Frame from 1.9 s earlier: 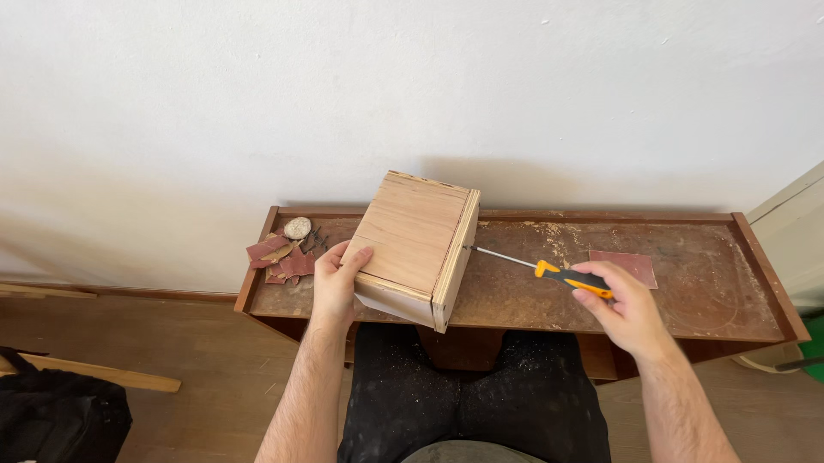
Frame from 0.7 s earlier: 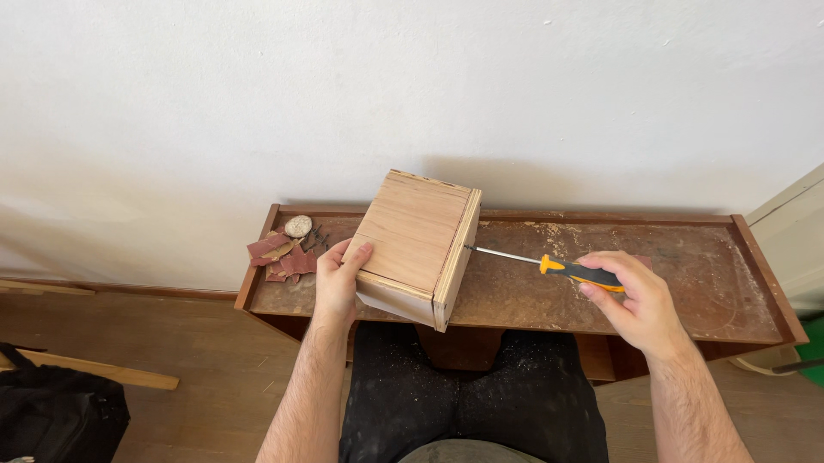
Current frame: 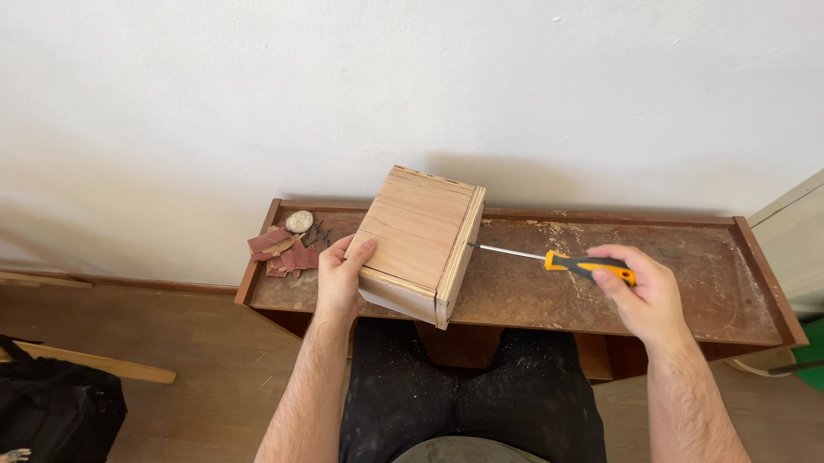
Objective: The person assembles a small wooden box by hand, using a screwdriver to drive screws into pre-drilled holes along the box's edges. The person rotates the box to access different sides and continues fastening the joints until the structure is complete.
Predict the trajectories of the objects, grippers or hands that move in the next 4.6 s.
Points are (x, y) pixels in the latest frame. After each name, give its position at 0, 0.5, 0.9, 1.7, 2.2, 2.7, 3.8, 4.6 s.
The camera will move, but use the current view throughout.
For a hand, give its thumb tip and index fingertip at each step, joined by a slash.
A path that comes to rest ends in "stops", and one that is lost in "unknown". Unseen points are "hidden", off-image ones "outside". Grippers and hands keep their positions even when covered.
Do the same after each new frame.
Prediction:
right hand: (596, 271)/(592, 254) (583, 284)/(582, 261) (595, 278)/(596, 260) (593, 278)/(593, 259) (592, 275)/(594, 259) (587, 277)/(591, 258) (586, 297)/(600, 270) (581, 294)/(590, 272)

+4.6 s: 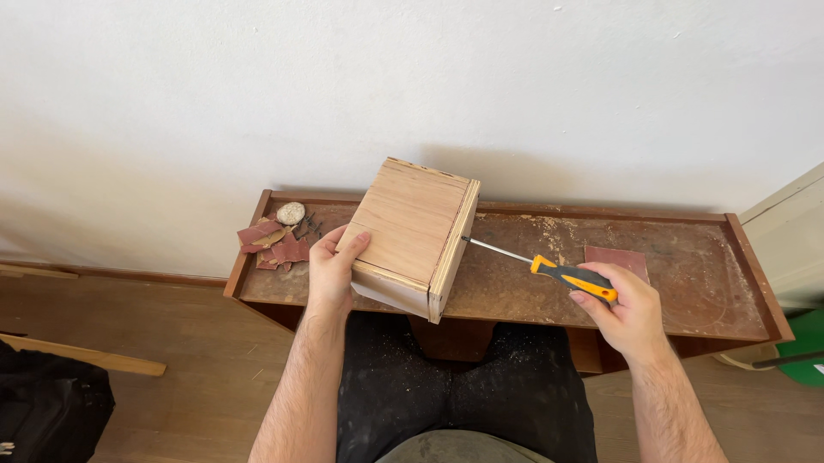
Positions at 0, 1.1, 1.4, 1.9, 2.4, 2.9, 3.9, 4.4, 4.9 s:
orange and black screwdriver: (547, 268) (550, 262) (548, 262) (547, 266) (548, 261) (546, 265) (547, 265) (546, 267) (549, 247)
right hand: (573, 291)/(582, 269) (576, 289)/(588, 260) (585, 268)/(579, 265) (571, 272)/(567, 289) (552, 269)/(569, 269) (554, 273)/(563, 265) (548, 287)/(561, 267) (545, 276)/(554, 270) (553, 257)/(561, 241)

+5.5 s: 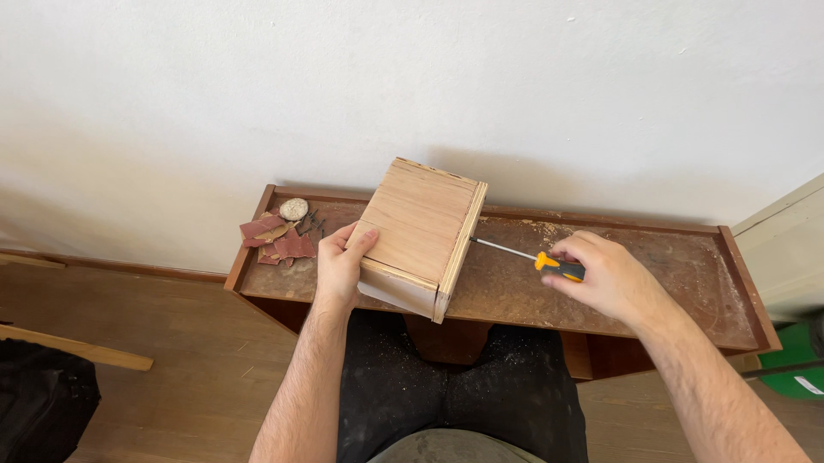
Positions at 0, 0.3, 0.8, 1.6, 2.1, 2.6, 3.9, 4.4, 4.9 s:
small plywood box: (416, 237) (415, 237) (415, 238) (421, 233) (442, 245) (465, 253) (463, 236) stops
orange and black screwdriver: (548, 262) (548, 260) (610, 250) (564, 297) (553, 292) (558, 288) (550, 268) stops
left hand: (379, 230)/(371, 218) (380, 230)/(372, 217) (352, 245)/(365, 258) (452, 276)/(401, 269) (522, 320)/(465, 296) (551, 321)/(505, 302) (523, 287)/(524, 245) stops
right hand: (547, 283)/(553, 258) (548, 272)/(554, 260) (611, 260)/(610, 264) (561, 308)/(564, 301) (544, 299)/(533, 287) (561, 295)/(537, 297) (553, 273)/(534, 273) stops

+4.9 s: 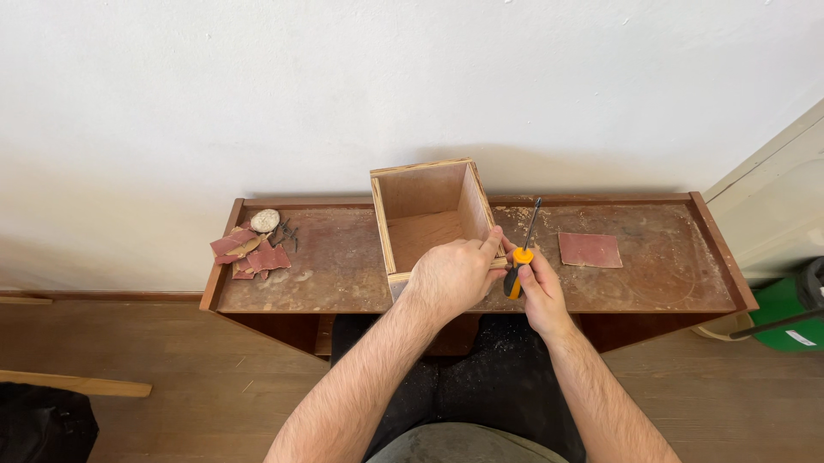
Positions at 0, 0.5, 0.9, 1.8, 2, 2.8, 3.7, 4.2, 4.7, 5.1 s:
left hand: (500, 274)/(495, 230) (499, 281)/(495, 228) (356, 291)/(355, 278) (291, 242)/(284, 244) (386, 250)/(384, 254) (478, 290)/(506, 230) (483, 280)/(506, 231) stops
right hand: (523, 261)/(508, 257) (529, 253)/(526, 250) (533, 269)/(546, 261) (549, 275)/(554, 262) (525, 301)/(527, 286) (508, 291)/(512, 290) (503, 279)/(509, 275) (507, 282)/(509, 285) (506, 285)/(509, 286) (514, 285)/(517, 278)

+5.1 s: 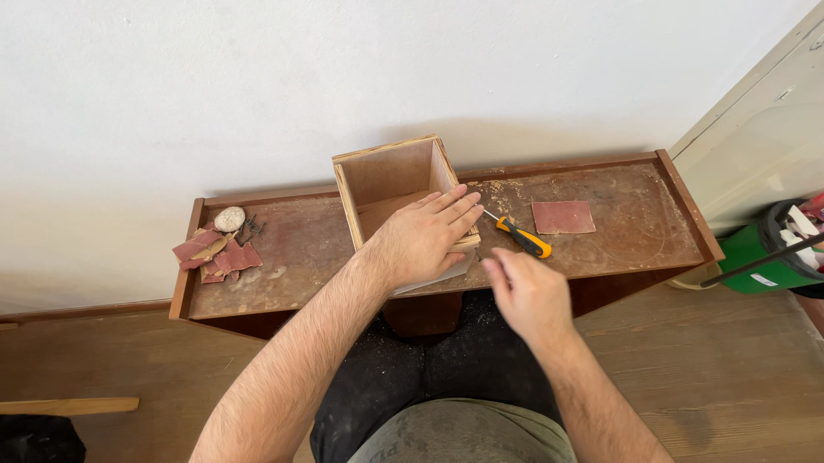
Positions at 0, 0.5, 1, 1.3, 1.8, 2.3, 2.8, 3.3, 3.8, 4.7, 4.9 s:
small plywood box: (402, 212) (401, 212) (400, 214) (385, 223) (369, 231) stops
orange and black screwdriver: (510, 228) (508, 227) (558, 325) (574, 319) (571, 283) (555, 267) (548, 275) (543, 276) stops
small black screw: (479, 256) (479, 256) (479, 256) (479, 256) (479, 256) (482, 223) (477, 223) (471, 223) (467, 223) stops
left hand: (462, 259)/(480, 208) (460, 259)/(478, 208) (467, 256)/(479, 206) (461, 248)/(459, 197) (448, 235)/(452, 193) (450, 230)/(460, 189) (448, 234)/(447, 197) (448, 233)/(447, 196) (447, 227)/(446, 193) stops
right hand: (489, 262)/(492, 255) (515, 245)/(522, 226) (569, 347)/(594, 343) (592, 340)/(619, 337) (587, 297)/(624, 282) (573, 288)/(601, 276) (568, 295)/(597, 286) (552, 293)/(581, 285) (568, 304)/(573, 289) (569, 304)/(576, 272) (566, 314)/(583, 284)

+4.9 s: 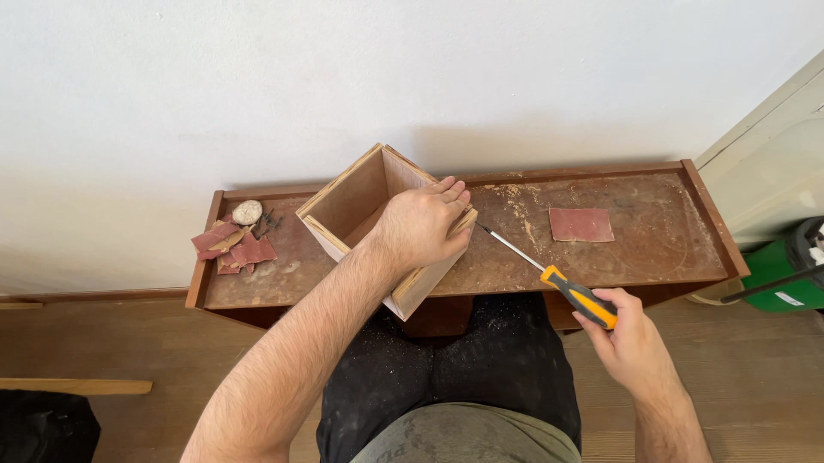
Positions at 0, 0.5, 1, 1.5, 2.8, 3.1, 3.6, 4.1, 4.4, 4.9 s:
small black screw: (482, 225) (481, 226) (480, 227) (482, 227) (473, 221) (461, 217) (458, 201) (468, 195) (464, 187) (471, 191)
left hand: (467, 226)/(466, 194) (466, 228)/(465, 195) (467, 228)/(465, 194) (467, 228)/(465, 194) (471, 238)/(466, 192) (373, 217)/(380, 168) (412, 250)/(418, 180) (414, 241)/(427, 174) (414, 241)/(435, 176) (414, 233)/(444, 177)
right hand: (582, 323)/(601, 294) (585, 314)/(597, 299) (584, 311)/(597, 282) (575, 320)/(589, 311) (580, 310)/(591, 290) (574, 310)/(587, 275) (593, 299)/(589, 274) (578, 311)/(589, 291) (569, 312)/(579, 293) (571, 323)/(585, 301)

